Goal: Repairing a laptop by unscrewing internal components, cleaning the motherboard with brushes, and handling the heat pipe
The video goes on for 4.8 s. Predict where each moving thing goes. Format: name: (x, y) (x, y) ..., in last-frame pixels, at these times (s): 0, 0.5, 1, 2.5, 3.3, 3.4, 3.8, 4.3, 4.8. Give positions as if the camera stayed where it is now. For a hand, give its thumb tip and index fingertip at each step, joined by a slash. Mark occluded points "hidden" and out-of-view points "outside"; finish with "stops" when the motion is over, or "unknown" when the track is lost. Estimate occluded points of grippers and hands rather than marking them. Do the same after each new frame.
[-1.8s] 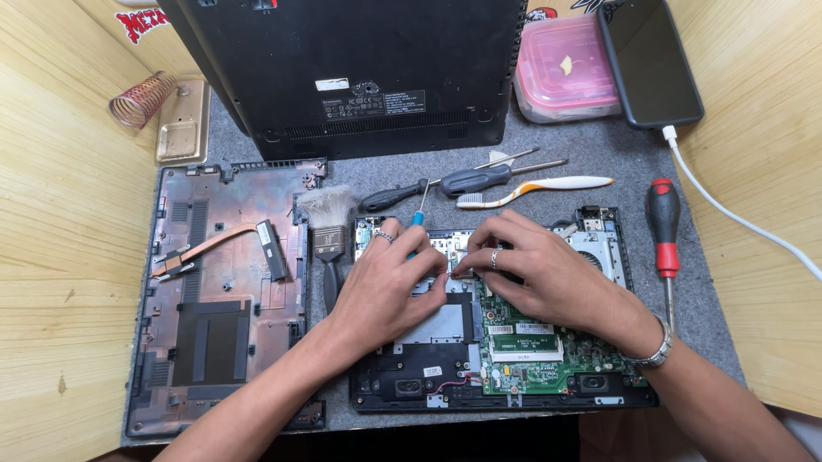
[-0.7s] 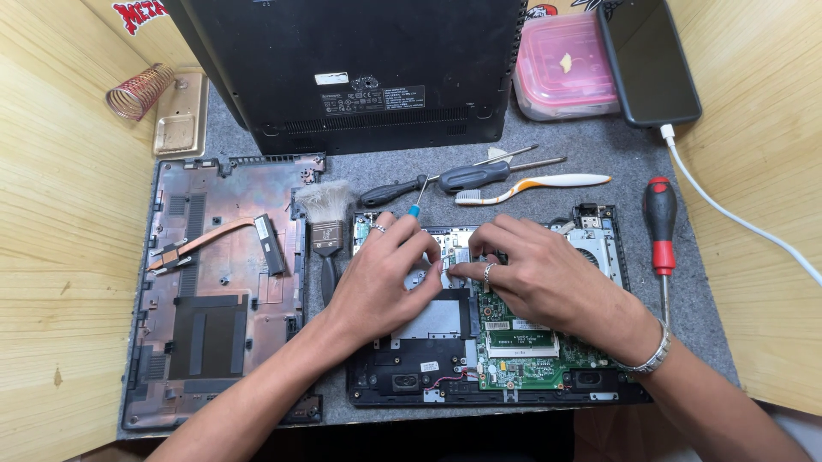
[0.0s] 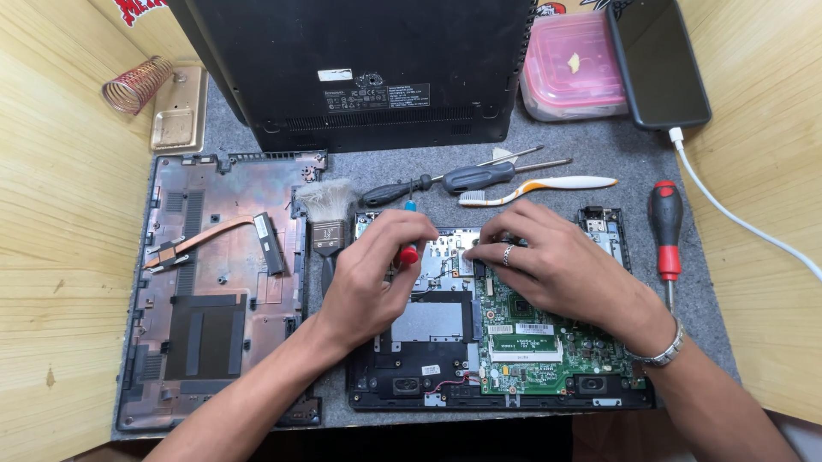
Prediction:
small teal screwdriver with red cap: (410, 216) (418, 246) (419, 240) hidden (367, 238) (367, 239) (378, 249) (370, 250) (377, 252)
left hand: (417, 246)/(440, 236) (415, 252)/(421, 231) (416, 245)/(422, 225) (464, 238)/(485, 250) (352, 254)/(349, 257) (356, 257)/(357, 251) (359, 274)/(381, 244) stops
right hand: (494, 263)/(476, 262) (499, 263)/(481, 261) (497, 261)/(477, 258) (503, 262)/(484, 263) (483, 279)/(465, 274) (481, 280)/(462, 275) (473, 264)/(459, 266) (480, 262)/(466, 266) (482, 262)/(465, 264)

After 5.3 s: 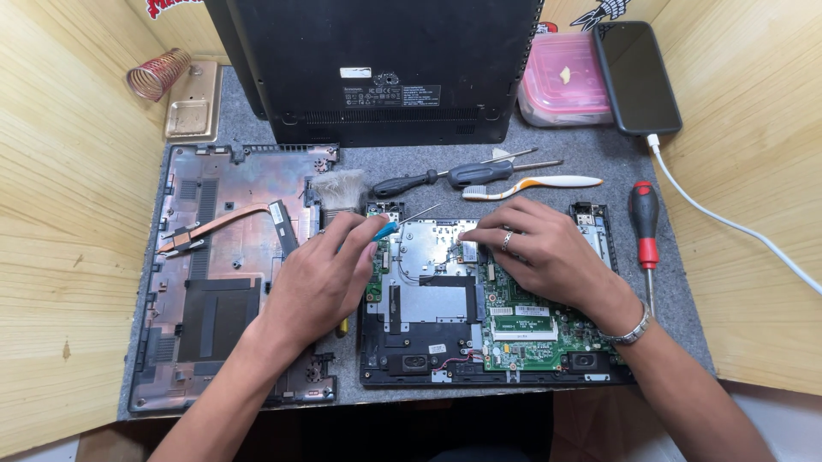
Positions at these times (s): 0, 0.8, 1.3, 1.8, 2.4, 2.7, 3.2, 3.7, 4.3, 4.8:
small teal screwdriver with red cap: (389, 228) (339, 208) (340, 221) (422, 238) (439, 160) (429, 152) stops
paintbrush with black, yellow-tipped handle: (340, 223) (340, 223) (340, 223) (340, 223) (340, 223) (340, 223) (327, 196) (383, 198) (369, 225) (346, 201)
left hand: (370, 253)/(387, 219) (324, 228)/(338, 193) (336, 239)/(329, 226) (384, 253)/(417, 218) (413, 174)/(418, 160) (379, 172)/(394, 158) (316, 212)/(355, 198) (391, 203)/(398, 193) (385, 222)/(385, 222) (342, 216)/(342, 203)
right hand: (488, 241)/(469, 243) (485, 248)/(468, 247) (514, 215)/(496, 211) (497, 234)/(480, 210) (516, 202)/(514, 158) (528, 199)/(526, 153) (508, 217)/(499, 214) (517, 211)/(508, 211) (515, 214)/(505, 212) (511, 215)/(504, 214)

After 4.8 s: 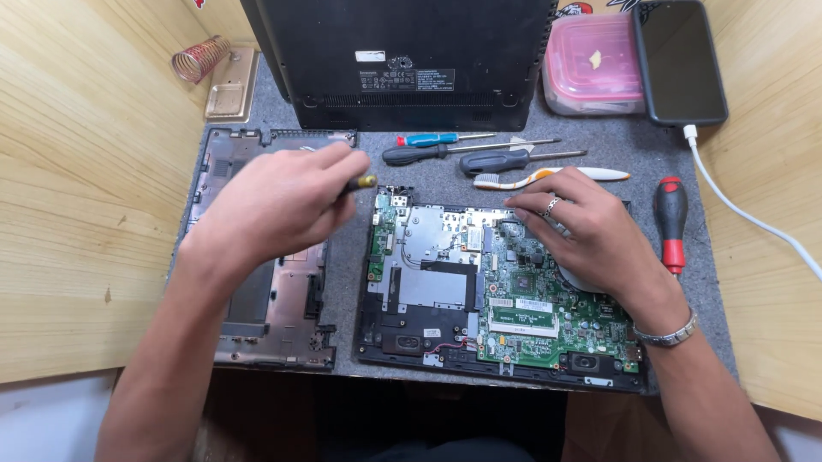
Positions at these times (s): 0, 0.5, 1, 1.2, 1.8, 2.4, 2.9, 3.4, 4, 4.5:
paintbrush with black, yellow-tipped handle: (351, 184) (376, 219) (380, 182) (413, 224) (402, 203) (403, 179) (395, 185) (383, 231) (355, 295) (390, 295)
left hand: (346, 198)/(347, 185) (377, 222)/(385, 223) (383, 192)/(397, 189) (415, 233)/(419, 229) (421, 194)/(411, 196) (413, 182)/(415, 185) (408, 186)/(407, 179) (385, 234)/(393, 234) (386, 302)/(379, 306) (397, 301)/(389, 301)

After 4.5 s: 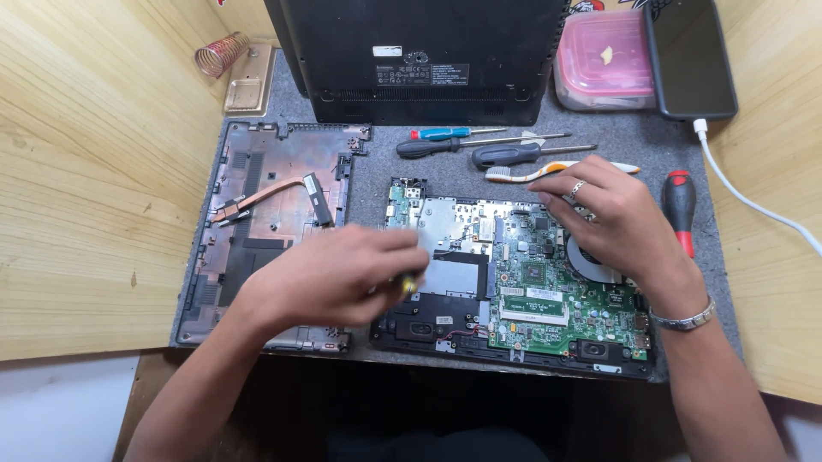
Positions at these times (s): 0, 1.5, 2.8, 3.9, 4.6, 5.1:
paintbrush with black, yellow-tipped handle: (411, 269) (432, 290) (440, 287) (490, 357) (375, 266) (334, 252)
left hand: (413, 282)/(406, 282) (434, 299)/(434, 300) (445, 296)/(436, 286) (499, 368)/(486, 356) (393, 257)/(374, 271) (347, 253)/(336, 252)

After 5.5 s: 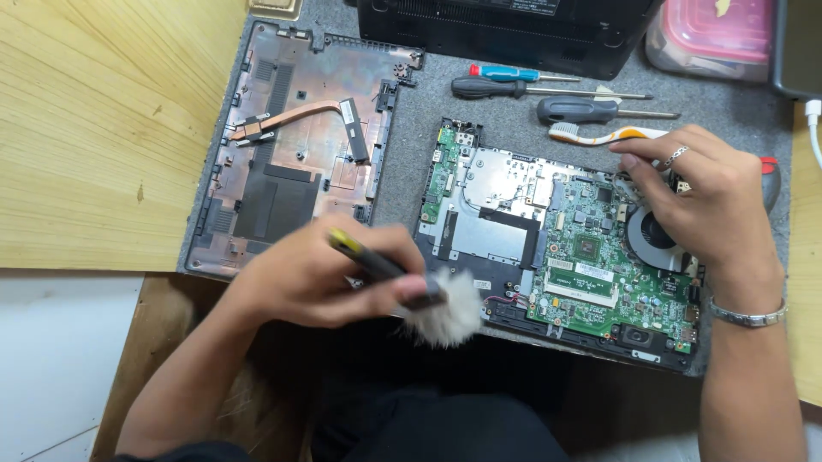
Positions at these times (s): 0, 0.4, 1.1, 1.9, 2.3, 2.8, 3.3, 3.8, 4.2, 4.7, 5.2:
paintbrush with black, yellow-tipped handle: (402, 282) (376, 190) (378, 207) (375, 208) (372, 206) (374, 207) (376, 207) (374, 210) (400, 287) (420, 273) (471, 242)
left hand: (416, 278)/(413, 270) (390, 196)/(383, 197) (384, 230)/(391, 219) (380, 229)/(388, 222) (377, 227)/(385, 221) (378, 229)/(387, 221) (379, 230)/(387, 224) (378, 232)/(387, 223) (408, 290)/(410, 288) (425, 282)/(434, 277) (481, 250)/(471, 245)
right hand: (623, 159)/(621, 151) (625, 159)/(622, 153) (471, 309)/(449, 290) (446, 302)/(449, 278) (447, 301)/(447, 278) (447, 300)/(447, 279) (447, 302)/(445, 278) (483, 281)/(478, 258) (550, 222)/(548, 214) (565, 225)/(565, 217) (566, 226)/(564, 217)

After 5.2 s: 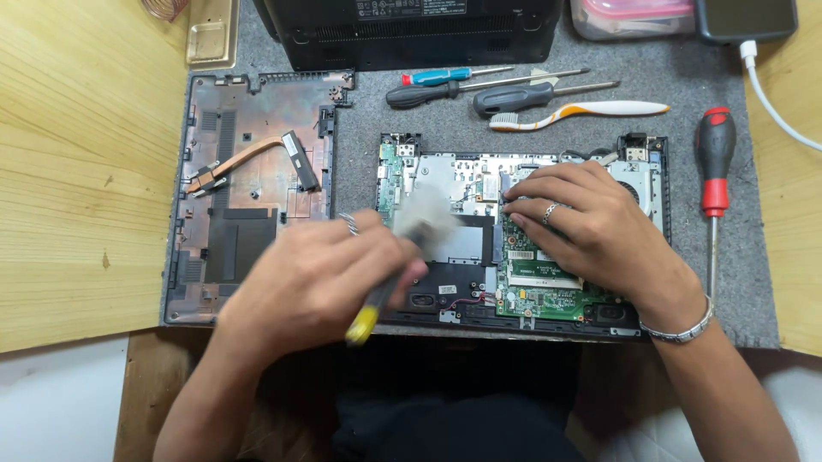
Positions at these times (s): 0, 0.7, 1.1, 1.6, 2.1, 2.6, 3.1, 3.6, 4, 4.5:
paintbrush with black, yellow-tipped handle: (403, 257) (408, 282) (345, 223) (360, 168) (344, 104) (342, 100) (357, 130) (354, 141) (358, 184) (391, 165)
left hand: (414, 263)/(404, 260) (383, 289)/(391, 285) (352, 232)/(348, 225) (363, 164)/(369, 156) (356, 120)/(357, 109) (355, 110)/(356, 100) (363, 135)/(363, 134) (357, 142)/(366, 137) (356, 176)/(366, 185) (406, 162)/(408, 162)
right hand: (513, 219)/(509, 210) (514, 218)/(511, 212) (505, 195)/(505, 186) (505, 176)/(495, 171) (504, 175)/(492, 171) (502, 174)/(492, 169) (649, 45)/outside (537, 131)/(526, 118) (526, 146)/(517, 142) (527, 142)/(518, 140)

